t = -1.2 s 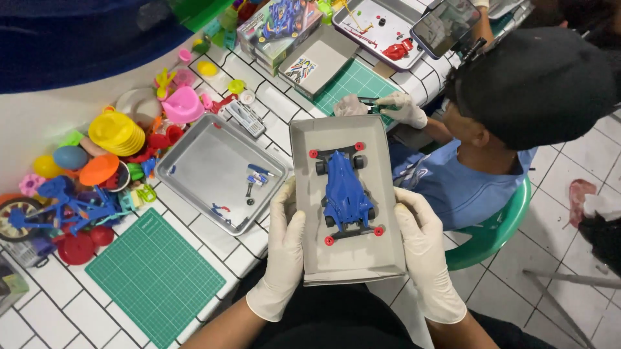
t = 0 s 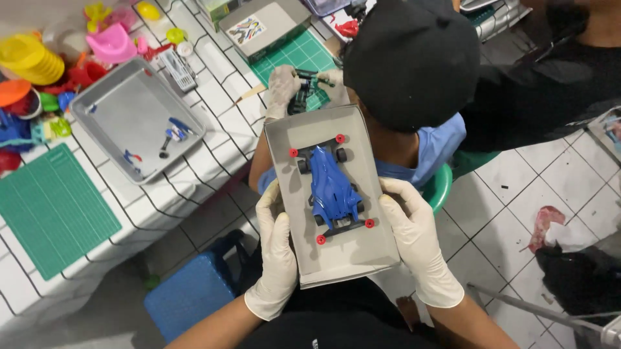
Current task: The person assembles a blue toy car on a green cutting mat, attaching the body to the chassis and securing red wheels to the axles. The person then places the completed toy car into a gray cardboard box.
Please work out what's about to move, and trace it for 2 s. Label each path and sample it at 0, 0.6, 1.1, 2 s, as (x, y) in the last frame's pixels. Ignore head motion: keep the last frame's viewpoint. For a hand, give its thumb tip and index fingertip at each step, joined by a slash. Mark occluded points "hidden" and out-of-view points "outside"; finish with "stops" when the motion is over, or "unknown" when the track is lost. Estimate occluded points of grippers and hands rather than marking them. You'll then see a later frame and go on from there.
gray cardboard box with blue toy car: (331, 195) (440, 237) (531, 216) outside
left hand: (284, 214)/(279, 182) (412, 263)/(386, 225) (506, 222)/(480, 191) outside
right hand: (382, 196)/(377, 182) (490, 238)/(475, 220) (575, 229)/(564, 216) outside

